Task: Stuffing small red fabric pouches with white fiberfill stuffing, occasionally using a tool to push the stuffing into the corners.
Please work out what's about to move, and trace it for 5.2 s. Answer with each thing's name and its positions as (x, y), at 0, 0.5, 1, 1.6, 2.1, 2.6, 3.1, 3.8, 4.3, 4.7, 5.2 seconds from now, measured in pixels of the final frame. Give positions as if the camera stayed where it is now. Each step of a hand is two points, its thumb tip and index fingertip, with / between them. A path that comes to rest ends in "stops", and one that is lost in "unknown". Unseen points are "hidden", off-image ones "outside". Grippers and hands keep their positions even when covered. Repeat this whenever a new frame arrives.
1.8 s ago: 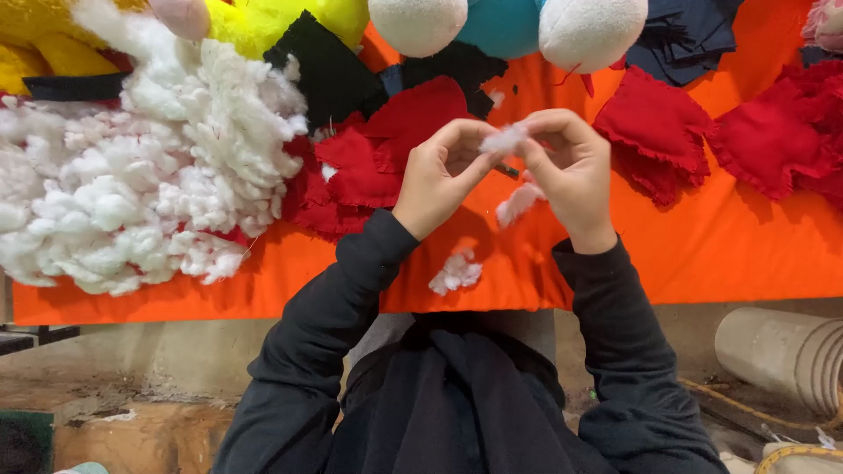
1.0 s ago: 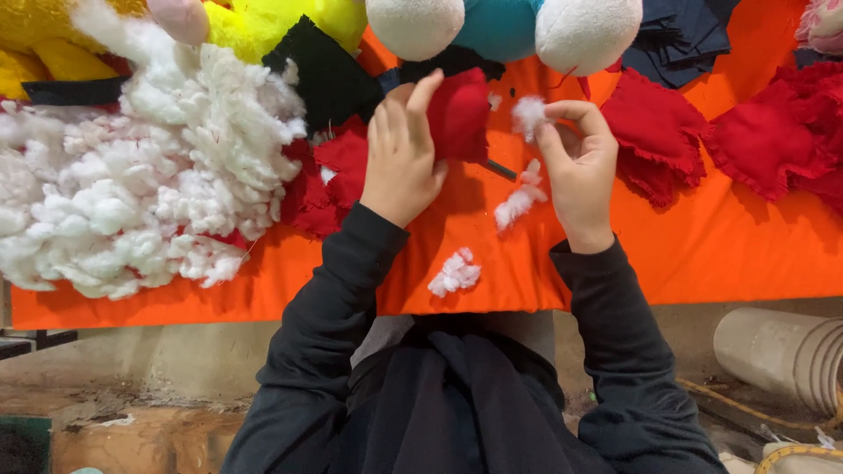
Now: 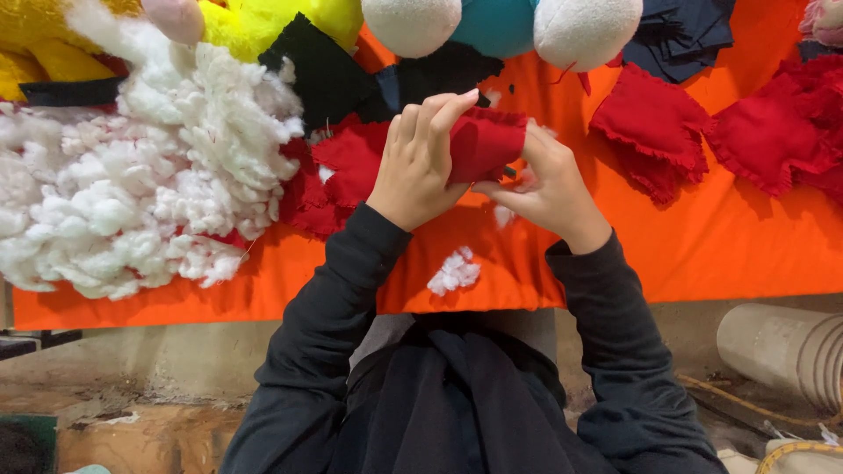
red fabric pouch: (482, 145) (481, 148) (482, 149) (478, 119) (488, 125) (496, 134) (498, 135) (504, 152) (490, 150) (489, 147) (466, 140)
left hand: (473, 158)/(469, 98) (475, 182)/(470, 94) (481, 163)/(470, 97) (460, 122)/(465, 129) (491, 139)/(481, 131) (511, 164)/(498, 132) (507, 138)/(497, 129) (510, 157)/(502, 148) (506, 146)/(494, 139) (507, 151)/(496, 139) (483, 128)/(467, 128)
right hand: (470, 184)/(483, 135) (500, 171)/(481, 161) (479, 178)/(485, 188) (487, 161)/(488, 137) (487, 180)/(482, 167) (526, 136)/(525, 124) (510, 135)/(509, 134) (515, 135)/(511, 137) (513, 138)/(520, 133) (508, 133)/(511, 140) (544, 109)/(528, 103)

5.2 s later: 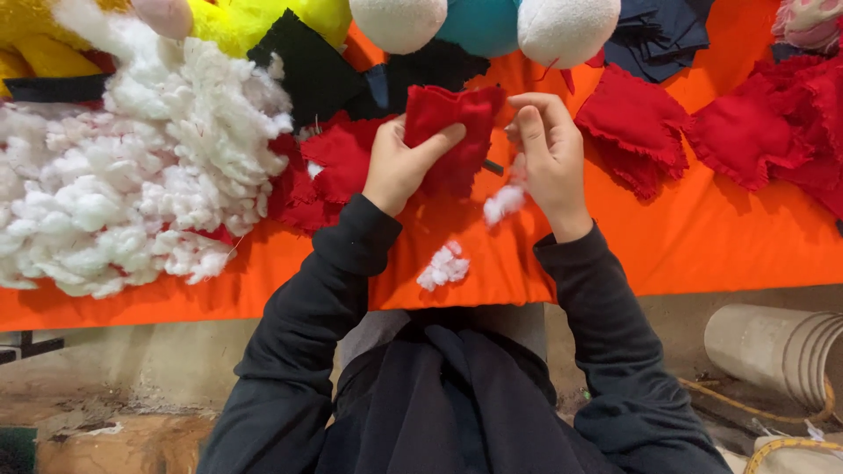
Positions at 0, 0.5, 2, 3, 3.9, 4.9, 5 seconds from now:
red fabric pouch: (453, 134) (468, 133) (493, 115) (483, 127) (488, 128) (479, 166) (477, 168)
left hand: (470, 125)/(454, 125) (441, 110)/(450, 106) (475, 139)/(480, 130) (477, 131)/(480, 118) (476, 132)/(476, 130) (492, 157)/(481, 147) (493, 159)/(482, 150)
right hand: (529, 105)/(513, 100) (489, 137)/(528, 79) (480, 149)/(477, 130) (467, 166)/(476, 141) (495, 138)/(495, 117) (492, 135)/(493, 153) (492, 136)/(494, 158)

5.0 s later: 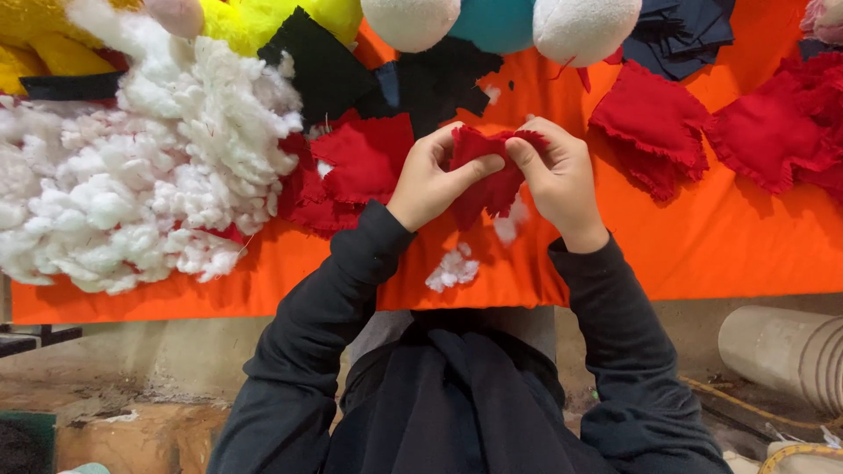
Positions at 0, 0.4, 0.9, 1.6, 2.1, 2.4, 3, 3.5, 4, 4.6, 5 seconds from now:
red fabric pouch: (489, 169) (491, 170) (489, 176) (504, 158) (483, 148) (490, 151) (498, 141) (511, 102) (500, 118) (493, 115) (501, 122)
left hand: (505, 160)/(494, 151) (499, 149)/(496, 139) (491, 137)/(491, 137) (508, 152)/(503, 151) (475, 123)/(475, 116) (474, 123)/(478, 114) (467, 118)/(466, 111) (463, 118)/(464, 115) (463, 122)/(459, 136) (439, 110)/(451, 147) (460, 125)/(452, 157)
right hand: (505, 136)/(506, 158) (505, 148)/(527, 165) (495, 149)/(500, 148) (520, 132)/(520, 148) (492, 140)/(487, 129) (480, 157)/(488, 142) (468, 159)/(487, 144) (545, 118)/(518, 114) (512, 126)/(511, 135) (523, 123)/(504, 146) (533, 115)/(513, 154)

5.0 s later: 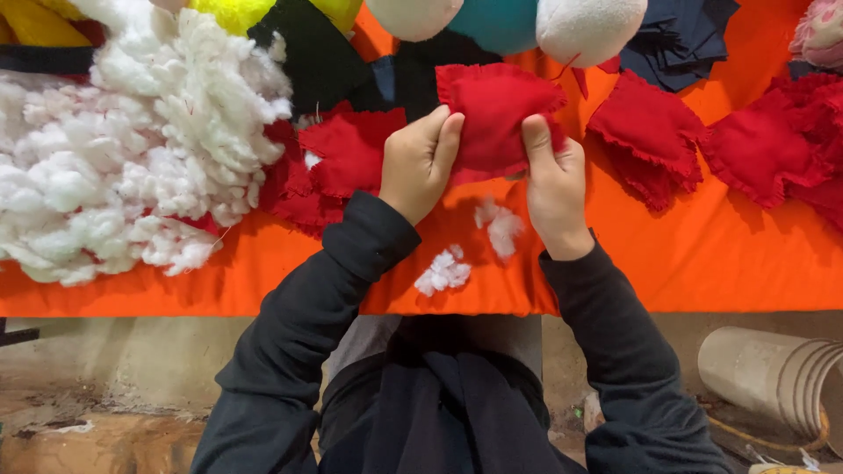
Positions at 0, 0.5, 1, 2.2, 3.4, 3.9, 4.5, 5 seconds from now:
red fabric pouch: (498, 118) (480, 94) (508, 116) (504, 127) (506, 127) (507, 183) (493, 188) (489, 165)
left hand: (456, 119)/(446, 154) (428, 100)/(414, 129) (456, 115)/(449, 147) (463, 131)/(438, 163) (474, 136)/(453, 145) (487, 155)/(451, 176) (489, 152)/(455, 175) (484, 156)/(457, 159)
right hand: (532, 114)/(509, 153) (487, 132)/(474, 112) (485, 124)/(486, 127) (480, 151)/(482, 132) (515, 105)/(508, 123) (520, 143)/(499, 144) (496, 146)/(490, 148) (489, 148)/(506, 154)

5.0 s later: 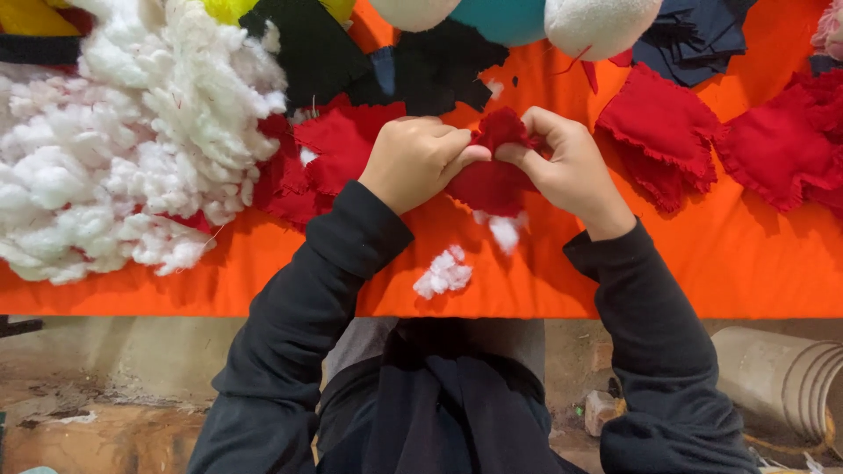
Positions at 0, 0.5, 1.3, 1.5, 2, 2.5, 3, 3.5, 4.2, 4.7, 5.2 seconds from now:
red fabric pouch: (493, 165) (494, 142) (499, 116) (517, 133) (521, 146) (510, 108) (521, 120) (519, 112) (515, 115) (513, 133) (514, 131)
left hand: (487, 155)/(459, 157) (477, 143)/(452, 136) (466, 129)/(444, 129) (487, 146)/(457, 149) (491, 152)/(463, 165) (469, 132)/(447, 163) (480, 140)/(449, 166) (479, 140)/(443, 167) (475, 134)/(442, 161) (468, 133)/(445, 154) (487, 149)/(451, 166)
right hand: (493, 146)/(510, 152) (495, 139)/(504, 143) (535, 112)/(520, 105) (491, 152)/(501, 140) (498, 140)/(498, 136) (493, 145)/(498, 126) (487, 134)/(487, 130) (477, 163)/(472, 156) (508, 124)/(504, 113) (511, 128)/(501, 132) (593, 95)/(584, 57)

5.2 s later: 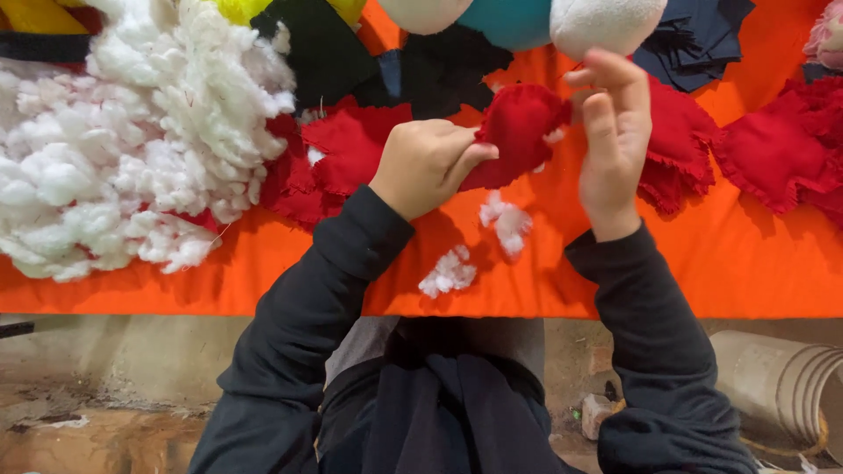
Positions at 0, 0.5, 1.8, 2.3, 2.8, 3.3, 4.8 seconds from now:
red fabric pouch: (519, 132) (499, 160) (499, 196) (499, 182) (521, 114) (532, 128) (530, 130)
left hand: (493, 149)/(456, 165) (464, 127)/(469, 167) (490, 136)/(478, 192) (478, 141)/(479, 175) (488, 136)/(454, 156) (493, 143)/(463, 155) (494, 143)/(462, 144)
right hand: (598, 96)/(588, 59) (522, 147)/(519, 162) (508, 143)/(519, 173) (493, 170)/(495, 166) (526, 135)/(508, 111) (519, 136)/(514, 132) (571, 105)/(558, 118)

